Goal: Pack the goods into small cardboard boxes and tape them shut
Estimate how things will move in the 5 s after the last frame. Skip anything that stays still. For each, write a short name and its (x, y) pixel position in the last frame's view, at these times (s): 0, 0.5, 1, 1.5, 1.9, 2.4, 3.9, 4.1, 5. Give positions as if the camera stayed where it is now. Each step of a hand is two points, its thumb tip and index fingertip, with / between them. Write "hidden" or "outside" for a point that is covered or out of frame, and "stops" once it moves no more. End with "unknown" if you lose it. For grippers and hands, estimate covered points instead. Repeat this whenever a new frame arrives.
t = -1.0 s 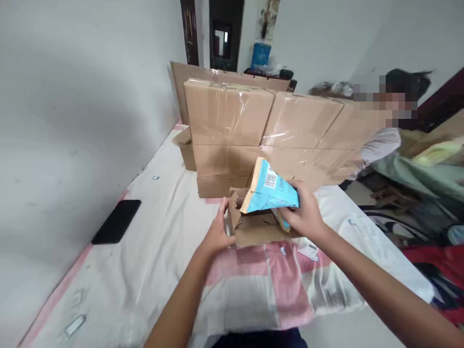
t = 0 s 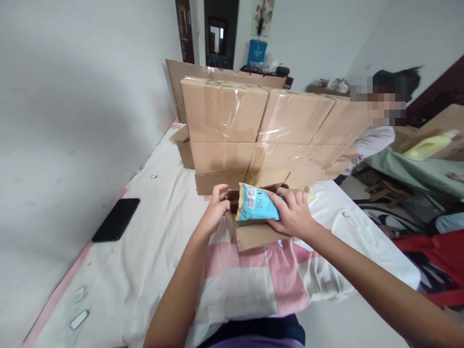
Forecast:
small cardboard box with printed text: (257, 222) (262, 218) (266, 214) (267, 216) (267, 210) (270, 216) stops
blue snack bag: (257, 204) (247, 210) (258, 215) (258, 215) hidden hidden hidden hidden hidden
left hand: (229, 208)/(228, 188) (224, 210)/(226, 188) (240, 207)/(229, 181) (238, 206)/(230, 186) (261, 240)/(279, 222) (309, 253)/(306, 239) (321, 245)/(305, 248) (319, 245)/(305, 251) (310, 248)/(308, 253)
right hand: (267, 214)/(267, 193) (259, 222)/(247, 210) (303, 199)/(295, 188) (297, 226)/(293, 207) (300, 216)/(305, 208) (316, 224)/(309, 217) (318, 226)/(310, 218) (317, 225)/(310, 218) (317, 248)/(314, 244)

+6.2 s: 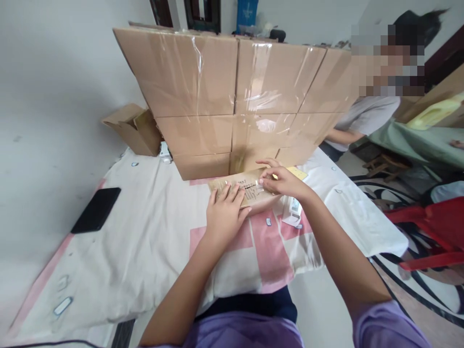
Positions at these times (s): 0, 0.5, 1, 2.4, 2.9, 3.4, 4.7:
small cardboard box with printed text: (245, 193) (245, 191) (244, 192) (233, 194) (233, 193) (225, 191) (231, 193)
small white label sticker: (268, 221) (268, 221) (268, 221) hidden hidden (256, 185) (272, 183)
left hand: (247, 206)/(245, 191) (247, 206)/(246, 190) (247, 206)/(245, 191) (223, 212)/(223, 190) (212, 212)/(215, 189) (205, 215)/(208, 193) (209, 213)/(213, 191)
right hand: (258, 180)/(261, 185) (256, 178)/(259, 182) (254, 187)/(257, 184) (276, 224)/(268, 225) (279, 192)/(280, 195) (260, 188)/(265, 185) (278, 181)/(276, 187)

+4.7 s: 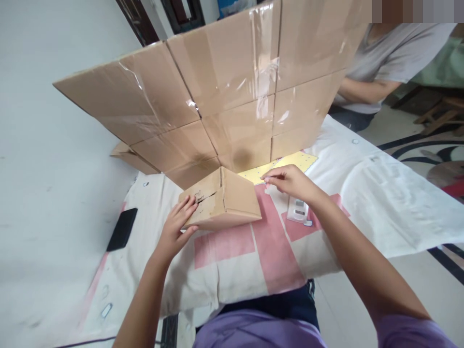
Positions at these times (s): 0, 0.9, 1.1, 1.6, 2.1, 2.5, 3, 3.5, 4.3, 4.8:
small cardboard box with printed text: (220, 200) (229, 206) (230, 206) (234, 216) (224, 226) (221, 230) (221, 231) (224, 225) stops
small white label sticker: (264, 181) (260, 207) (260, 208) (262, 223) hidden hidden hidden hidden hidden hidden
left hand: (198, 225)/(196, 203) (208, 227)/(212, 205) (209, 227)/(213, 206) (210, 234)/(215, 212) (258, 267)/(228, 244) (247, 252)/(223, 246) (250, 257)/(219, 254) (246, 255)/(222, 246) (246, 256)/(222, 244) (245, 256)/(222, 241)
right hand: (265, 179)/(266, 186) (265, 204)/(262, 211) (265, 205)/(262, 211) (259, 227)/(250, 191) (251, 250)/(251, 223) (249, 249)/(248, 229) stops

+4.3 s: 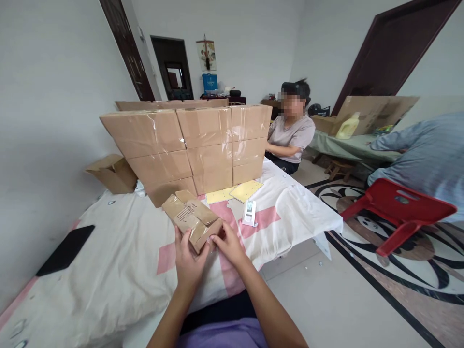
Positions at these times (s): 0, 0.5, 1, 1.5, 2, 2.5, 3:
small cardboard box with printed text: (192, 218) (193, 219) (193, 219) (280, 185) (286, 178) (279, 164) (280, 163)
left hand: (207, 240)/(190, 229) (207, 241)/(190, 229) (206, 242)/(190, 229) (281, 217)/(272, 198) (288, 194)/(286, 182) (284, 173)/(278, 165) (281, 175)/(279, 177)
right hand: (210, 236)/(212, 220) (210, 236)/(212, 222) (211, 236)/(213, 222) (290, 213)/(295, 210) (293, 194)/(297, 192) (291, 190)/(290, 194) (292, 190)/(291, 195)

